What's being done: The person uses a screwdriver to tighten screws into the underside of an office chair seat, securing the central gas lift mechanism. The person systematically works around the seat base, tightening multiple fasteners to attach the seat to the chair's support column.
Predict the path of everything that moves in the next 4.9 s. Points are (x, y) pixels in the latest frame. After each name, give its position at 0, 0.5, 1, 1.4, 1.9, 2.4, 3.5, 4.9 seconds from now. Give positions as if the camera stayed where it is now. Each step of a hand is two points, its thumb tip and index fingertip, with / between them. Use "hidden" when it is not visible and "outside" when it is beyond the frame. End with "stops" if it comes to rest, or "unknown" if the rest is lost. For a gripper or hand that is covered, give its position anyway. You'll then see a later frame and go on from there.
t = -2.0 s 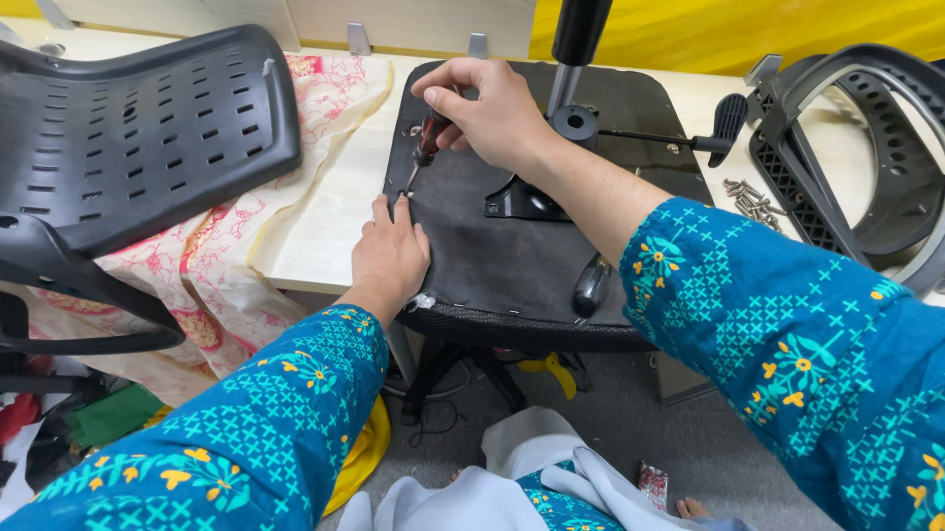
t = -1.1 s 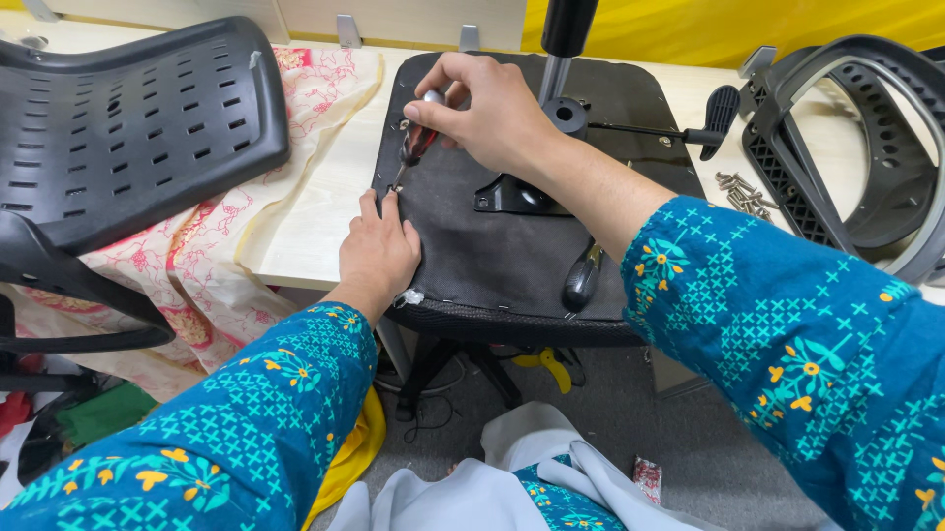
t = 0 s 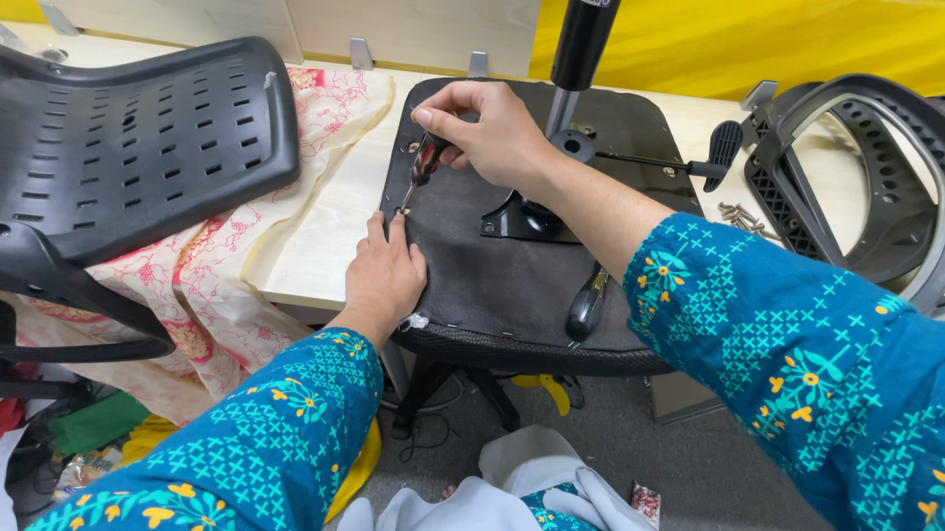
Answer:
red and black screwdriver: (424, 161) (423, 161) (420, 159) (419, 157) (410, 156) (416, 161) (412, 161) (487, 239)
left hand: (415, 251)/(396, 216) (416, 252)/(396, 216) (416, 251)/(396, 217) (416, 252)/(395, 217) (417, 253)/(395, 217) (414, 252)/(392, 215) (412, 252)/(390, 216) (395, 216)/(394, 212)
right hand: (422, 115)/(421, 117) (420, 108)/(427, 106) (434, 96)/(413, 96) (417, 100)/(430, 100) (413, 96)/(411, 88) (406, 114)/(437, 104) (409, 108)/(402, 112) (488, 276)/(479, 257)

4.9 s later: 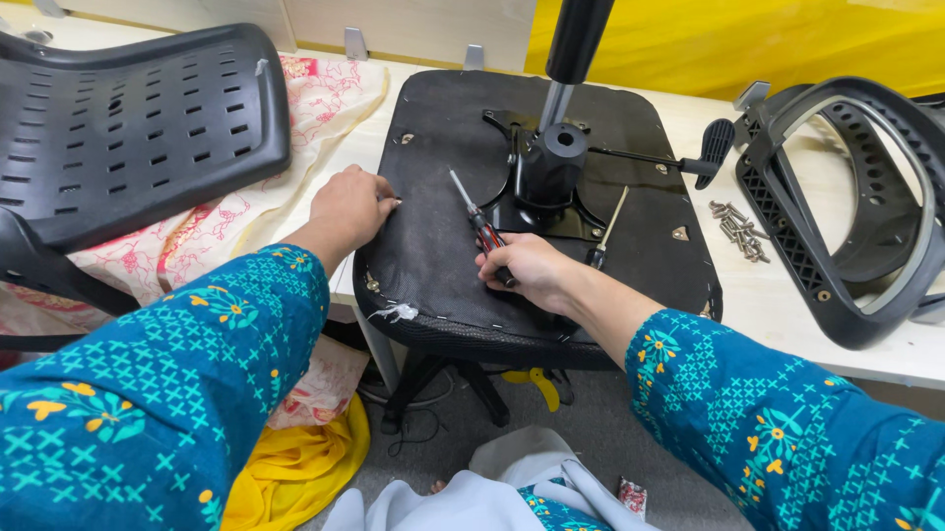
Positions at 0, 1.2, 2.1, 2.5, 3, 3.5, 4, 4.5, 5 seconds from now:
red and black screwdriver: (484, 233) (642, 189) (726, 220) (708, 225) (712, 234) (718, 234) (733, 191) (600, 209) (488, 199)
small silver screw: (396, 201) (378, 207) stops
small silver screw: hidden hidden hidden hidden hidden hidden hidden (583, 235) (475, 229)
left hand: (393, 207)/(392, 203) (454, 225)/(422, 196) (463, 216)/(442, 197) (464, 213)/(444, 193) (465, 213)/(447, 194) (466, 211)/(447, 192) (464, 212)/(445, 192) (477, 217)/(443, 188) (438, 223)/(424, 193)
right hand: (484, 270)/(477, 250) (619, 212)/(627, 207) (706, 252)/(720, 253) (695, 256)/(709, 256) (710, 258)/(717, 257) (710, 264)/(716, 267) (702, 204)/(712, 208) (590, 236)/(600, 236) (482, 230)/(484, 222)

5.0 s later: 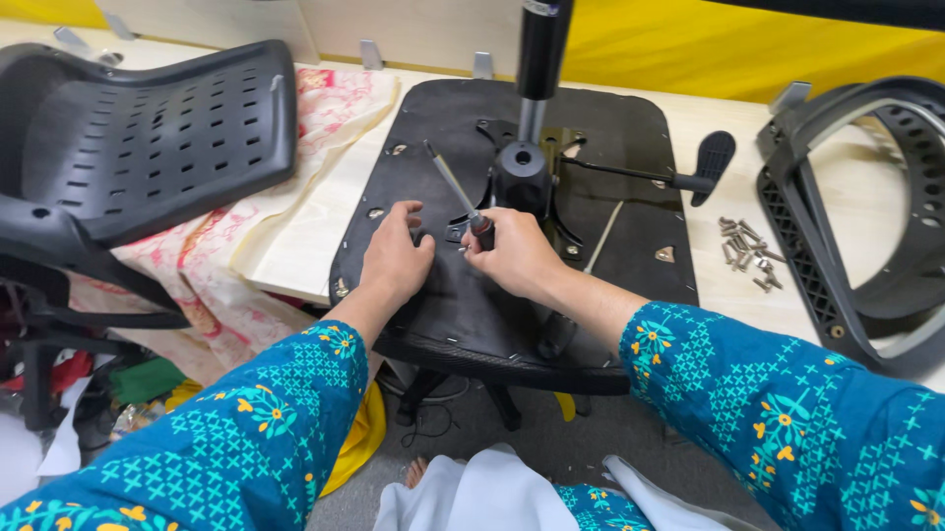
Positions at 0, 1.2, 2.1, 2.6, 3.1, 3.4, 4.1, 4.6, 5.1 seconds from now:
red and black screwdriver: (475, 218) (469, 167) (469, 132) (454, 125) (456, 129) (456, 130) (462, 138) (451, 122) (389, 118)
small silver screw: (462, 249) (440, 193) (432, 153) (428, 153) (429, 155) (427, 153) (430, 145) (424, 163) (420, 163)
left hand: (428, 240)/(414, 208) (446, 248)/(431, 205) (444, 217)/(423, 175) (444, 216)/(424, 174) (443, 217)/(424, 174) (444, 216)/(424, 173) (436, 210)/(415, 171) (406, 178)/(402, 135) (402, 165)/(402, 160)
right hand: (470, 250)/(471, 242) (443, 184)/(451, 181) (435, 140)/(443, 140) (428, 142)/(435, 139) (432, 145)/(440, 141) (429, 141)/(439, 140) (438, 135)/(441, 145) (429, 126)/(447, 135) (396, 121)/(400, 92)

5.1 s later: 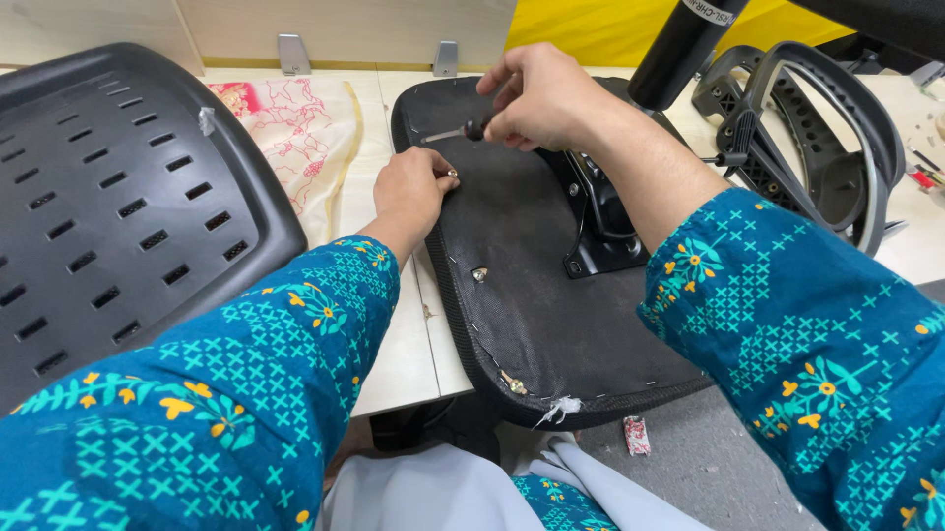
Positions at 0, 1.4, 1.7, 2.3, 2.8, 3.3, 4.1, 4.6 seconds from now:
red and black screwdriver: (478, 128) (473, 97) (484, 98) (473, 100) (473, 96) (465, 97) (465, 100) (462, 89)
right hand: (496, 134)/(488, 94) (471, 14)/(474, 17) (503, 11)/(494, 16) (470, 5)/(469, 24) outside/(470, 9) (453, 9)/(458, 15) (457, 7)/(473, 10) outside

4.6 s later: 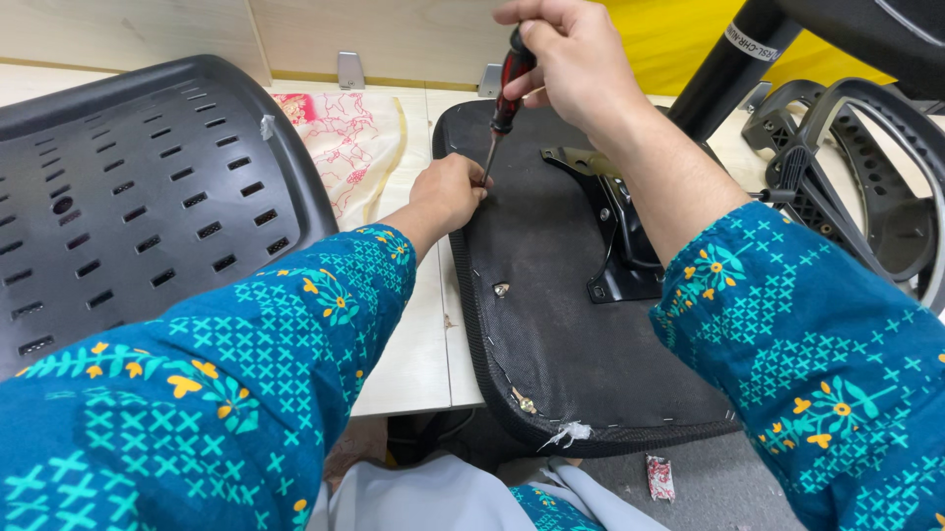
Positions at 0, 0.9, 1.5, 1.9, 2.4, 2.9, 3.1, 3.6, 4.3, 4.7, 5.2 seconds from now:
red and black screwdriver: (505, 111) (513, 117) (515, 116) (514, 114) (511, 113) (514, 115) (514, 120) (512, 121) (523, 120) stops
left hand: (481, 193)/(485, 188) (491, 188)/(482, 176) (490, 190)/(483, 181) (493, 188)/(485, 187) (486, 190)/(490, 185) (494, 188)/(485, 188) (491, 189)/(490, 186) (489, 191)/(489, 176) (502, 178)/(482, 174) (496, 181)/(487, 178) (495, 182)/(488, 176)
right hand: (524, 24)/(503, 6) (515, 46)/(544, 36) (523, 41)/(542, 33) (535, 43)/(525, 16) (530, 41)/(524, 14) (540, 46)/(531, 16) (524, 49)/(543, 31) (521, 44)/(533, 30) (535, 50)/(554, 38) (547, 51)/(551, 26) (544, 50)/(548, 30)

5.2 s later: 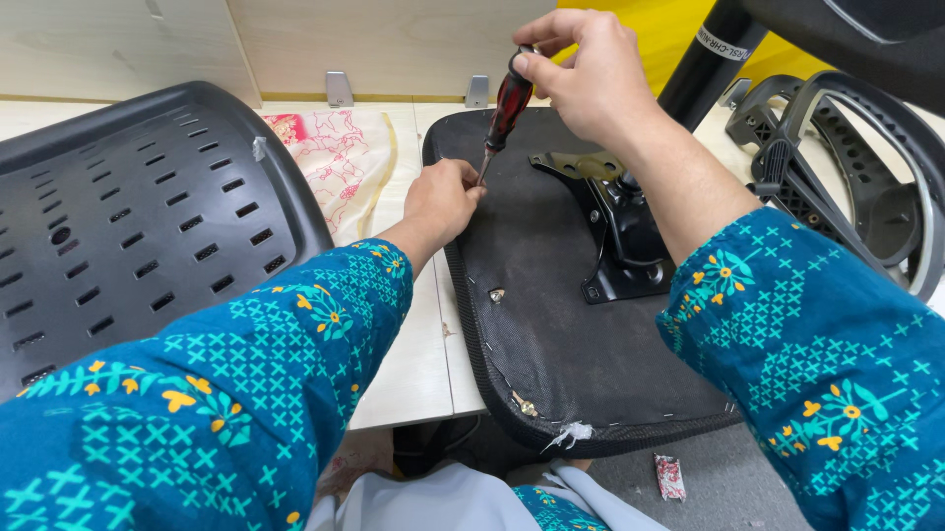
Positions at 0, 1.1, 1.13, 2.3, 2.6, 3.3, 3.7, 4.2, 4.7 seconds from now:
left hand: (483, 192)/(476, 186) (492, 182)/(479, 180) (494, 178)/(478, 176) (493, 174)/(487, 172) (492, 174)/(488, 169) (490, 176)/(489, 173) (489, 177)/(491, 172) (489, 180)/(491, 174) (493, 175)/(487, 164)
right hand: (520, 62)/(523, 42) (513, 60)/(524, 40) (513, 62)/(528, 46) (510, 65)/(524, 45) (514, 71)/(531, 62) (517, 69)/(512, 42) (513, 67)/(520, 42) (511, 67)/(511, 40) (511, 67)/(526, 51)

